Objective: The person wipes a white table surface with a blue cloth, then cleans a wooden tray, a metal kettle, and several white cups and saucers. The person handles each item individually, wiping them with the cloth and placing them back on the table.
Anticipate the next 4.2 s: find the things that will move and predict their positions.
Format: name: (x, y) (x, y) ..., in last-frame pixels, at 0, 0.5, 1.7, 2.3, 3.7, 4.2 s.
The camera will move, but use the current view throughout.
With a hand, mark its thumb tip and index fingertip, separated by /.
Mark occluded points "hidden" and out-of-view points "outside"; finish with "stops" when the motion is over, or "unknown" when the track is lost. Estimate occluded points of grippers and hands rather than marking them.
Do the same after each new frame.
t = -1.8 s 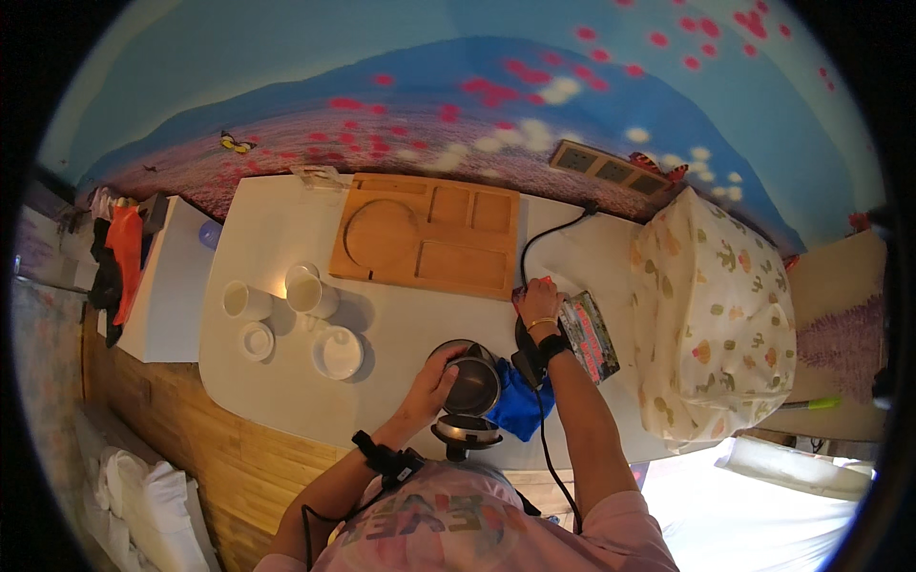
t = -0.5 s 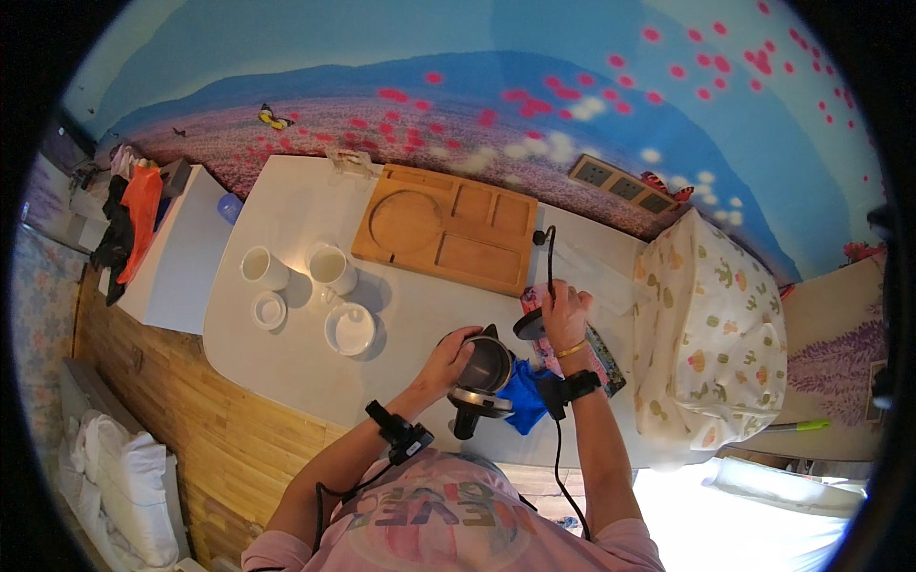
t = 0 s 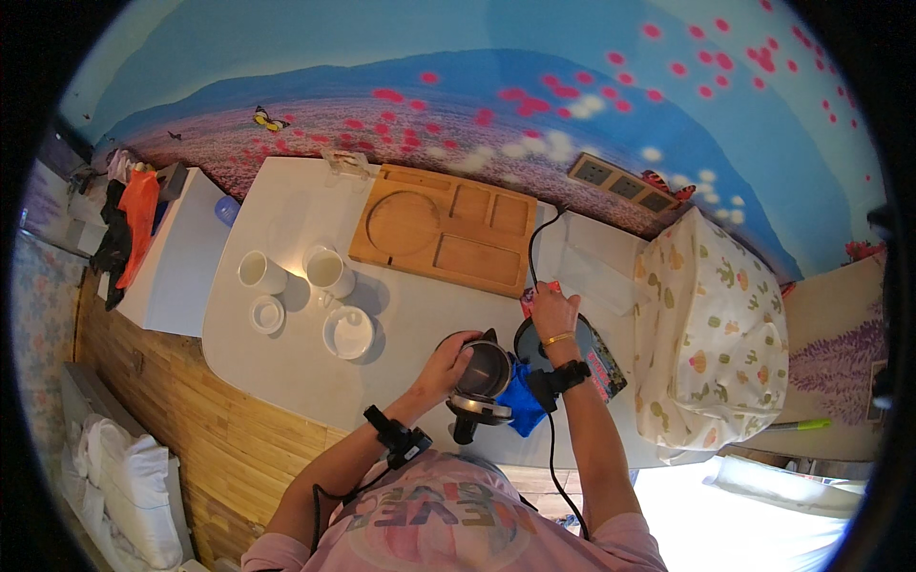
blue cloth: (522, 399) (522, 399) (461, 430) (353, 358) (374, 324) (357, 317)
white mug: (331, 275) (331, 275) (343, 273) (333, 274) (339, 293) (351, 247)
left hand: (473, 348)/(479, 333) (471, 350)/(477, 335) (347, 296)/(341, 300) (312, 286)/(326, 285) (321, 283)/(312, 300) (320, 243)/(320, 264)
right hand: (540, 296)/(541, 292) (530, 326)/(535, 314) (466, 440)/(481, 427) (370, 369)/(389, 355) (410, 307)/(407, 291) (389, 294)/(383, 280)

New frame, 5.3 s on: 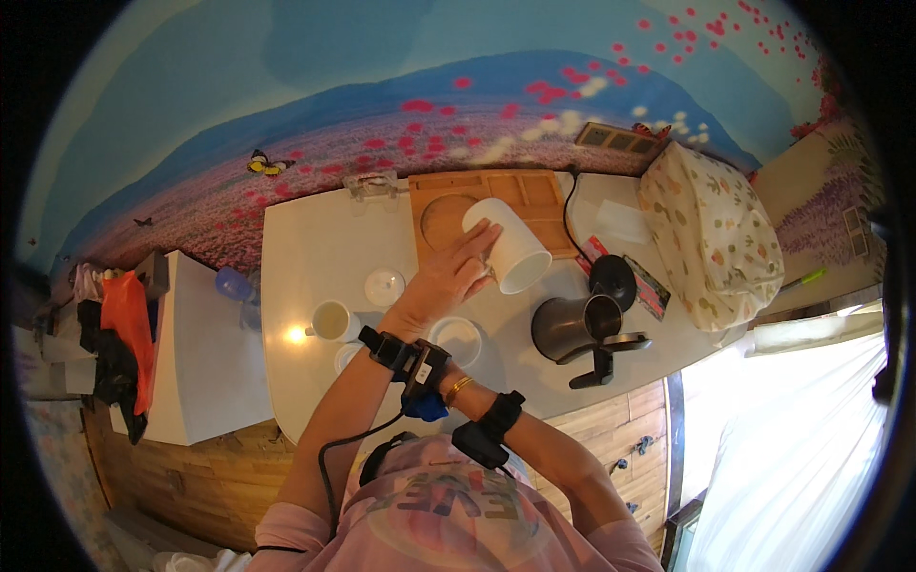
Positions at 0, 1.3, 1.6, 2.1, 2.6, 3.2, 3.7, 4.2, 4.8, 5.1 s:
blue cloth: (426, 406) (486, 329) (483, 341) (482, 360) (480, 359) (489, 329) (480, 292) (508, 321) (509, 327) (512, 313)
white mug: (508, 247) (472, 288) (469, 312) (463, 318) (465, 314) (471, 287) (454, 305) stops
left hand: (481, 269)/(473, 269) (474, 315)/(461, 307) (459, 329)/(456, 307) (443, 299)/(447, 289) (449, 290)/(450, 288) (487, 313)/(448, 262) (456, 316)/(463, 287) (441, 300)/(454, 295) (444, 303)/(465, 305) (449, 311)/(469, 316)
right hand: (410, 352)/(400, 344) (486, 298)/(484, 288) (478, 313)/(486, 300) (476, 323)/(479, 309) (482, 313)/(475, 309) (491, 294)/(504, 287) (481, 301)/(493, 277) (522, 283)/(496, 280) (515, 289)/(495, 281) (520, 280)/(489, 276)

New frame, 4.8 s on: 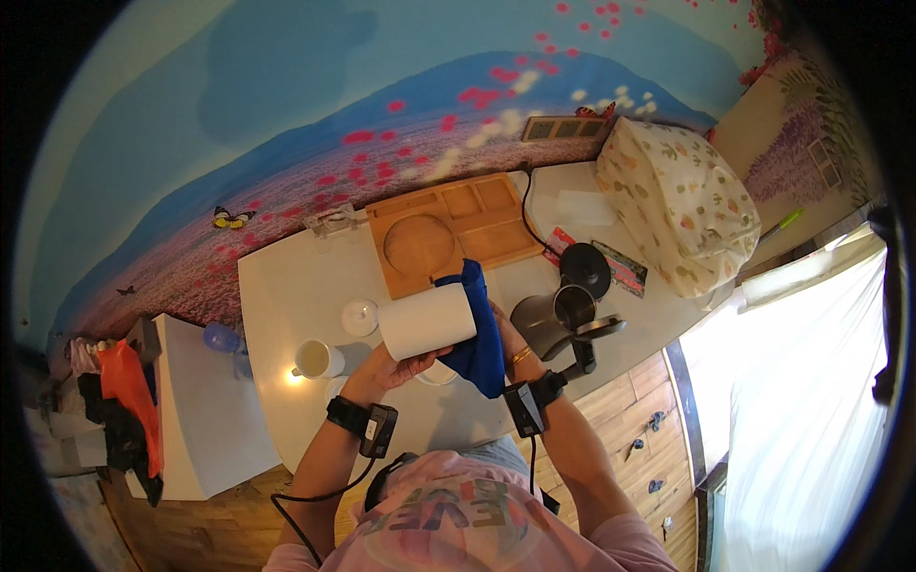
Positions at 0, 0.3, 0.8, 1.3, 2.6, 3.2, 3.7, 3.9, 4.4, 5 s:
blue cloth: (482, 335) (483, 321) (478, 336) (477, 305) (490, 358) (463, 351) (457, 354) (454, 353) (471, 355) (410, 324)
white mug: (426, 322) (433, 325) (440, 325) (429, 303) (440, 301) stops
white mug lid with knob: (359, 317) (359, 317) (359, 317) (359, 317) (359, 317) (359, 317) (363, 316) (368, 311) (397, 297) (398, 340)
left hand: (414, 323)/(436, 321) (421, 330)/(443, 332) (412, 321)/(417, 305) (416, 315)/(434, 308) (426, 352)/(426, 334) (398, 338)/(394, 325) (360, 324)/(354, 320) (362, 311)/(357, 310) (385, 296)/(391, 293) (374, 309)/(414, 300)
right hand: (480, 297)/(462, 292) (484, 287)/(455, 289) (484, 291)/(454, 292) (473, 296)/(462, 286) (504, 330)/(488, 329) (465, 321)/(451, 328) (458, 323)/(445, 335) (457, 324)/(444, 334) (473, 323)/(467, 335) (427, 340)/(421, 311)

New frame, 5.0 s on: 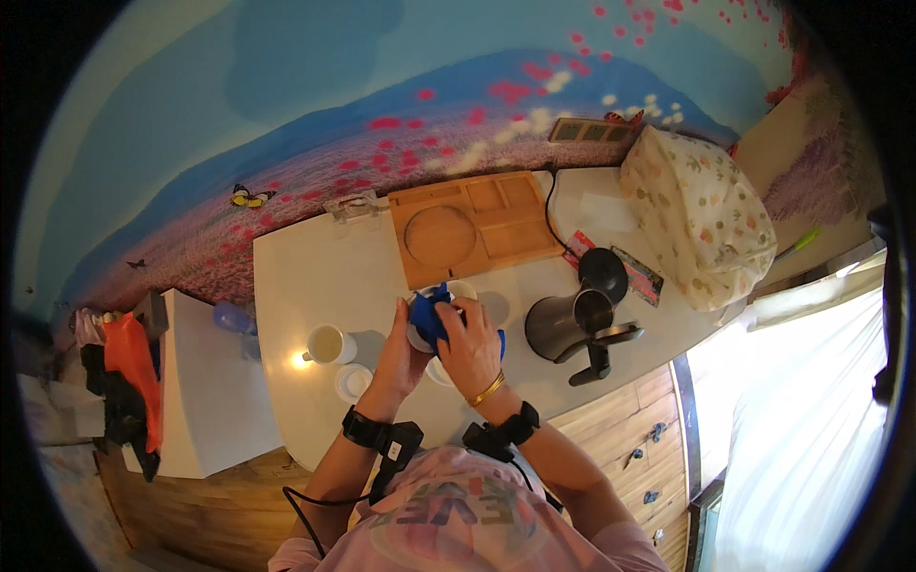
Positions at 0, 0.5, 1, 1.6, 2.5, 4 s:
blue cloth: (429, 316) (437, 328) (462, 358) (441, 360) (459, 368) (450, 377)
white mug lid with knob: (418, 332) (427, 314) (426, 310) (440, 299) (437, 323) (430, 336)
left hand: (394, 298)/(435, 291) (404, 297)/(440, 294) (397, 286)/(438, 290) (409, 290)/(451, 294) (399, 295)/(443, 291) (399, 309)/(432, 311)
right hand: (445, 333)/(442, 304) (457, 339)/(445, 317) (470, 315)/(484, 302) (452, 338)/(444, 311) (477, 310)/(471, 296) (459, 332)/(455, 333)

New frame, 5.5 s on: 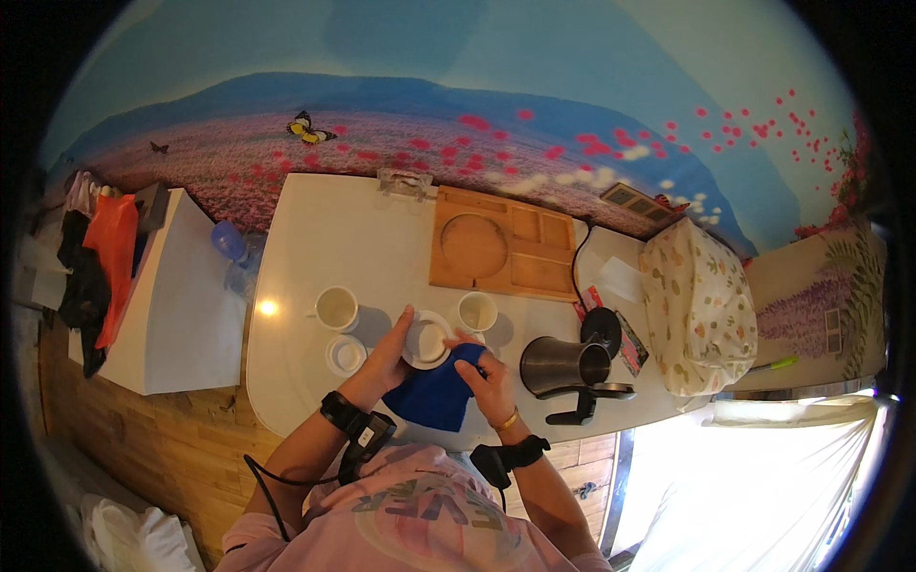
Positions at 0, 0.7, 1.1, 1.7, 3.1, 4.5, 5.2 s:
blue cloth: (437, 392) (440, 372) (429, 360) (445, 363) (436, 366) (442, 355) (449, 347)
white mug lid with knob: (426, 340) (433, 322) (445, 318) (448, 321) (447, 317) (456, 316) (448, 323)
left hand: (405, 304)/(432, 316) (404, 296)/(441, 296) (418, 296)/(454, 294) (427, 292)/(462, 292) (426, 299)/(454, 299) (439, 292)/(467, 295) (436, 296)/(463, 296)
right hand: (459, 359)/(466, 362) (453, 366)/(454, 357) (436, 367)/(433, 351) (462, 339)/(463, 319) (443, 352)/(440, 336) (459, 340)/(456, 320) (462, 334)/(462, 311)

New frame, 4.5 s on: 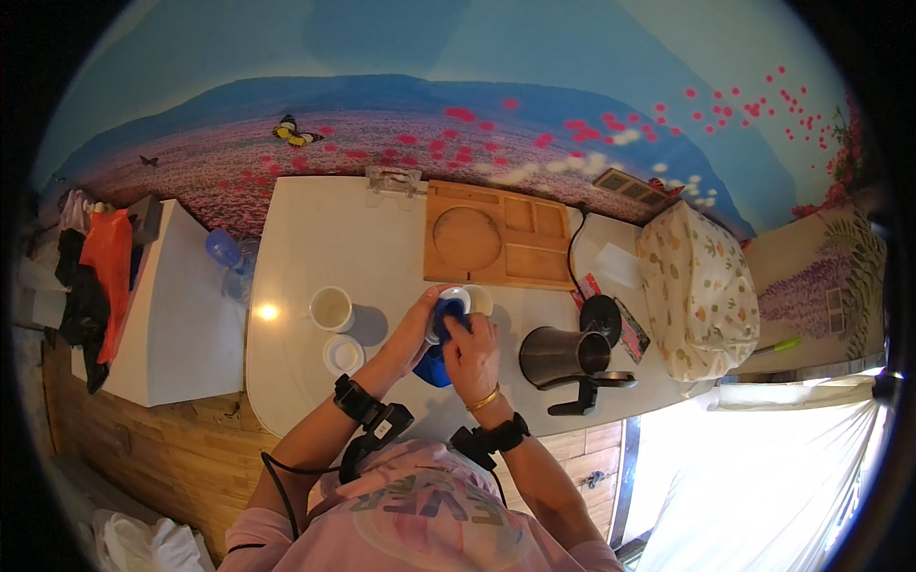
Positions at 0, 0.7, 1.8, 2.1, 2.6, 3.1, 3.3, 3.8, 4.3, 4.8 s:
blue cloth: (438, 350) (445, 343) (436, 352) (450, 346) (437, 354) (423, 358) (425, 361) stops
white mug lid with knob: (449, 310) (442, 318) (449, 308) (435, 297) (441, 309) (447, 297) (445, 300) (431, 297) (436, 300) (444, 301)
left hand: (431, 287)/(460, 289) (429, 292)/(456, 291) (439, 301)/(443, 286) (421, 288)/(437, 282) (423, 294)/(441, 293) (421, 285)/(442, 284) (422, 292)/(441, 290) (412, 291)/(428, 284) (416, 291)/(434, 287) (421, 294)/(440, 292)
right hand: (454, 334)/(450, 315) (457, 329)/(456, 306) (478, 307)/(470, 299) (482, 313)/(486, 307) (462, 333)/(454, 301) (443, 357)/(434, 322) (447, 346)/(438, 309) (449, 340)/(445, 307) (452, 343)/(448, 312) (440, 342)/(434, 307)

